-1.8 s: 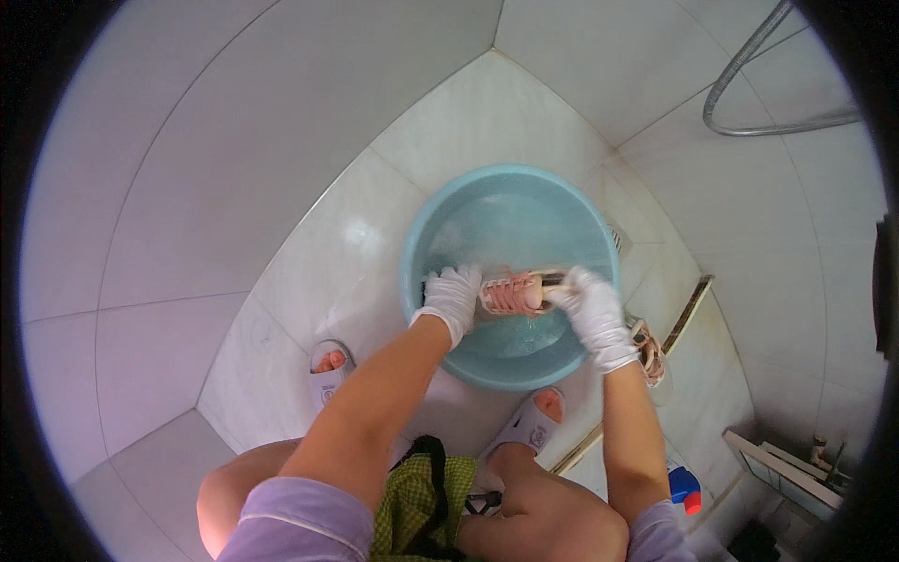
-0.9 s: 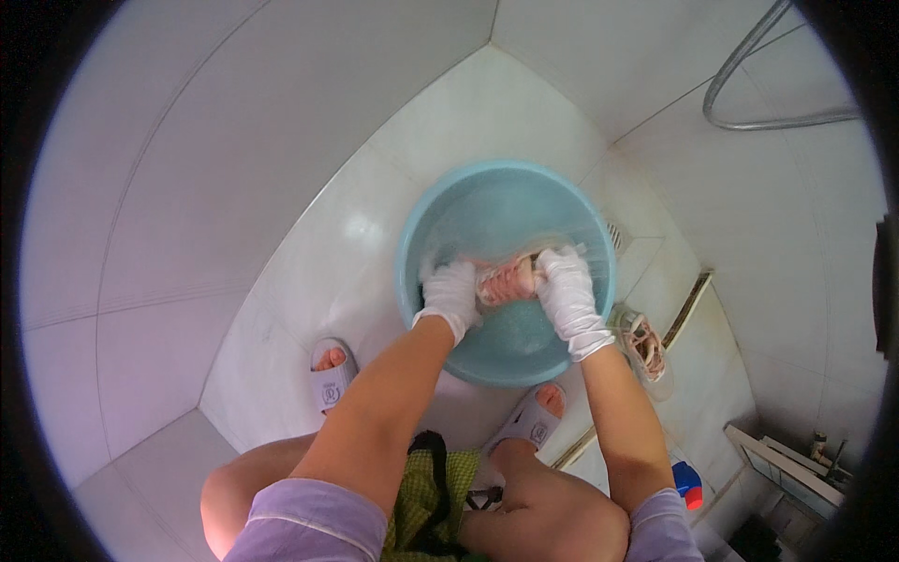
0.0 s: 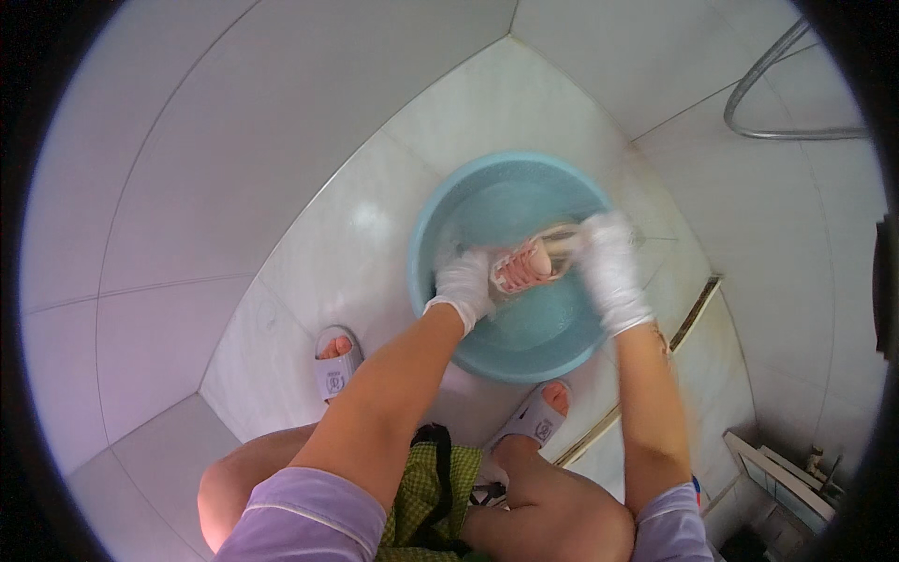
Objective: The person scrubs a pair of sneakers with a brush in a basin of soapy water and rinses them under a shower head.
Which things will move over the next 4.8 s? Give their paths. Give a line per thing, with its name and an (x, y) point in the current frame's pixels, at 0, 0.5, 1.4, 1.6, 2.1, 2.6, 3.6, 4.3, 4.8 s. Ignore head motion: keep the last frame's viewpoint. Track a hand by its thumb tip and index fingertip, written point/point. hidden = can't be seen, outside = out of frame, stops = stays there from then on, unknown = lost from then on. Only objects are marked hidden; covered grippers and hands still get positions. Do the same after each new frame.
light gray sneaker with pink laces: (518, 268) (517, 272) (510, 273) (516, 271) (517, 272) (515, 281) (473, 273) (498, 281) (512, 273)
cream long-handled scrub brush: (563, 246) (562, 247) (565, 248) (566, 248) (563, 260) (565, 289) (541, 258) (563, 257) (591, 245)
left hand: (501, 309)/(494, 260) (488, 307)/(474, 265) (494, 305)/(472, 271) (498, 308)/(476, 272) (498, 306)/(477, 270) (491, 312)/(464, 265) (426, 249)/(458, 252) (471, 245)/(501, 255) (484, 258)/(503, 249)
right hand: (580, 242)/(586, 241) (583, 235)/(592, 233) (548, 255)/(554, 251) (585, 237)/(586, 236) (578, 247)/(583, 244) (562, 301)/(580, 287) (553, 277)/(563, 284) (570, 277)/(586, 290) (598, 261)/(612, 271)

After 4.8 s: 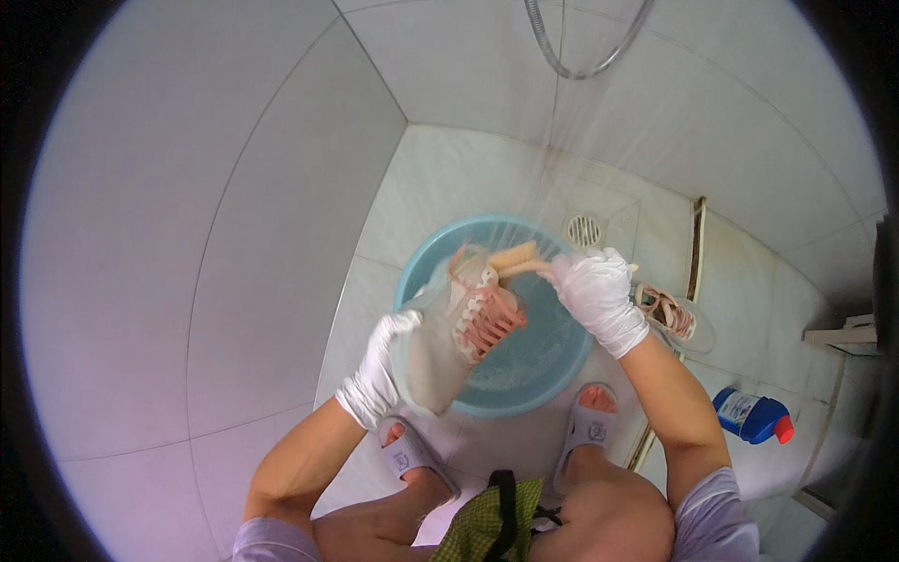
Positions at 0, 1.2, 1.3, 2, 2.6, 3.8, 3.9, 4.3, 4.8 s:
light gray sneaker with pink laces: (458, 323) (465, 328) (464, 332) (447, 306) (456, 302) (447, 348) (441, 349) (450, 332) (449, 342)
cream long-handled scrub brush: (532, 263) (540, 276) (534, 287) (524, 330) (507, 326) (519, 304) (543, 272) (522, 301) (530, 267)
left hand: (419, 325)/(453, 307) (446, 333)/(459, 309) (446, 335)/(464, 313) (404, 300)/(450, 294) (444, 389)/(445, 289) (404, 338)/(432, 317) (396, 342)/(432, 323) (412, 317)/(456, 312) (405, 327)/(448, 323)
right hand: (543, 273)/(566, 272) (553, 281)/(573, 284) (550, 283)/(572, 284) (532, 349)/(551, 361) (514, 341)/(525, 339) (516, 317)/(546, 302) (559, 280)/(586, 278) (525, 312)/(551, 310) (537, 276)/(568, 282)

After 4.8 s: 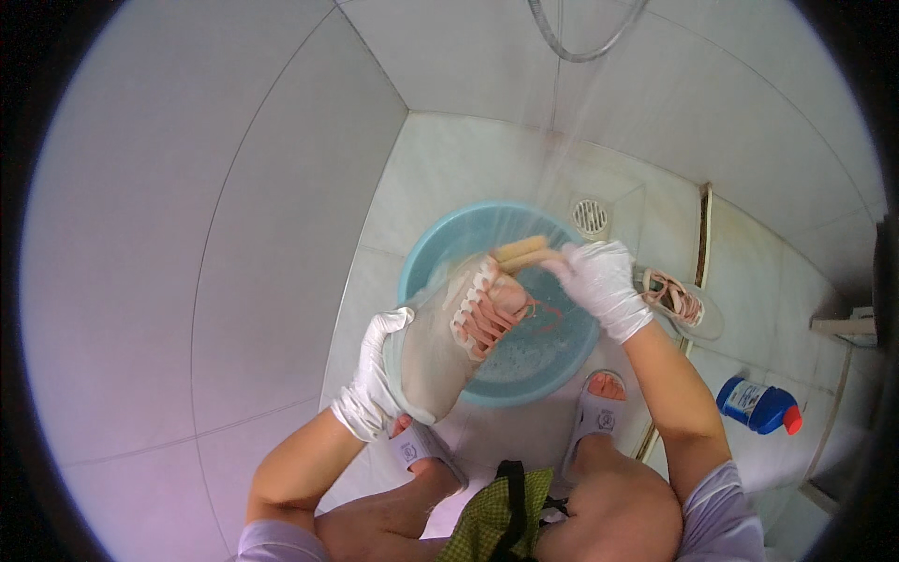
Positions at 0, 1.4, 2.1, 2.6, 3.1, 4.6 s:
light gray sneaker with pink laces: (454, 332) (463, 318) (507, 311) stops
cream long-handled scrub brush: (535, 254) (534, 319) (581, 281) (566, 279) stops
left hand: (408, 316)/(453, 312) (426, 317)/(449, 289) (388, 457)/(398, 425) outside/(391, 546) outside (488, 366)/(482, 340)
right hand: (543, 263)/(573, 269) (530, 327)/(559, 327) (598, 295)/(617, 300) (583, 291)/(605, 296) (582, 288)/(607, 290) (580, 283)/(607, 292)

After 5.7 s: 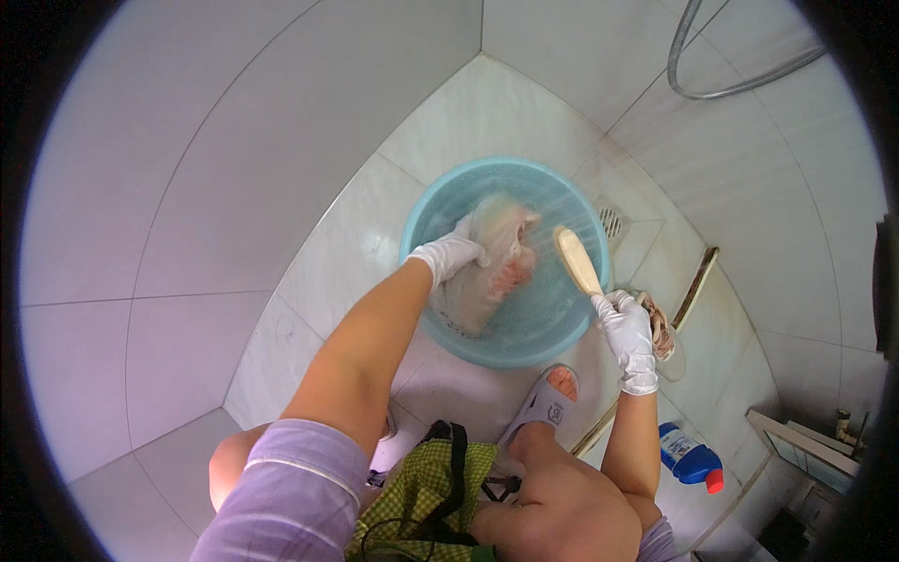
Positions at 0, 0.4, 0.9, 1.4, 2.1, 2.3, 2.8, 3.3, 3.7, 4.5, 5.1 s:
light gray sneaker with pink laces: (489, 264) (515, 241) (495, 256) (525, 278) (489, 230) (488, 235) (511, 272) (522, 259) (504, 269) (527, 256) (511, 245)
cream long-handled scrub brush: (583, 273) (587, 271) (581, 274) (591, 255) (600, 255) (591, 250) (574, 256) (590, 255) (546, 266) (504, 281) (507, 273)
left hand: (487, 255)/(474, 210) (502, 274)/(508, 216) (492, 277)/(473, 244) (516, 294)/(520, 267) (515, 293)/(473, 233) (498, 271)/(463, 222) (500, 245)/(505, 221) (528, 228)/(516, 227) (498, 238)/(508, 245) (494, 255)/(513, 258) (475, 241)/(501, 247)
right hand: (595, 300)/(603, 308) (598, 299)/(606, 309) (594, 298)/(604, 309) (569, 280)/(573, 292) (576, 282)/(574, 291) (567, 277)/(569, 282) (541, 284)/(551, 288) (575, 279)/(567, 286) (552, 297)/(556, 277) (526, 305)/(531, 277) (523, 318)/(525, 285)

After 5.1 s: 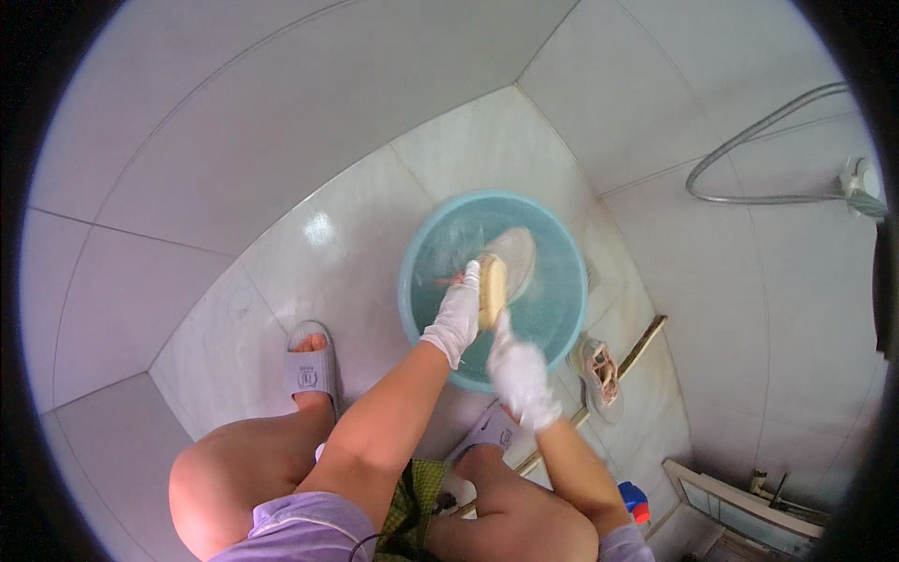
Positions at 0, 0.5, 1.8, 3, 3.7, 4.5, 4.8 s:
light gray sneaker with pink laces: (503, 275) (507, 292) (495, 280) (473, 302) stops
cream long-handled scrub brush: (494, 301) (522, 280) (478, 301) (522, 287) (523, 289) (512, 286) (528, 290)
left hand: (471, 263)/(491, 274) (494, 279)/(498, 291) (461, 248)/(476, 274) (658, 556)/(775, 267) (427, 400)/(474, 314) (401, 415)/(448, 334) (403, 419)/(459, 340)
right hand: (501, 346)/(507, 315) (517, 321)/(528, 294) (492, 337)/(493, 313) (517, 316)/(525, 301) (517, 314)/(523, 302) (509, 315)/(522, 301) (525, 316)/(534, 305)

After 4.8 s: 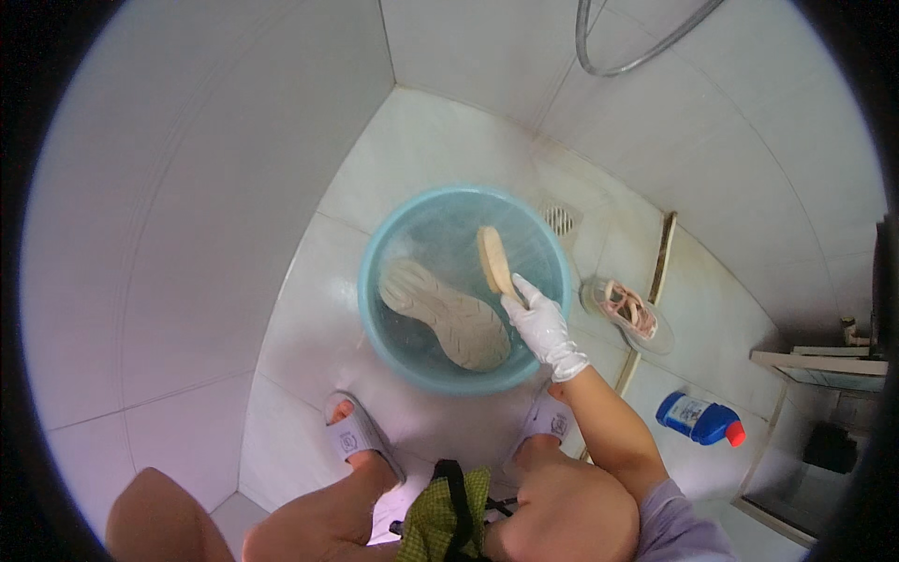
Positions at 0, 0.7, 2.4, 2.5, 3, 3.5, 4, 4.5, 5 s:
light gray sneaker with pink laces: (444, 313) (444, 313) (476, 317) (472, 315) (470, 323) (481, 326) (441, 286) (445, 267) (472, 280)
cream long-handled scrub brush: (499, 271) (496, 274) (516, 278) (520, 278) (506, 262) (498, 277) (544, 307) (491, 296) (518, 324)
left hand: (346, 471)/(347, 394) (344, 469)/(344, 395) (456, 318)/(445, 299) (440, 303)/(423, 286) (435, 302)/(450, 312) (489, 300)/(484, 286) (480, 266)/(477, 269) (410, 281)/(408, 282) (461, 286)/(458, 287)
right hand: (506, 299)/(515, 281) (502, 304)/(513, 282) (523, 309)/(532, 285) (525, 308)/(533, 282) (501, 293)/(520, 276) (509, 317)/(525, 282) (592, 343)/(575, 322) (490, 300)/(484, 298) (501, 298)/(494, 307)

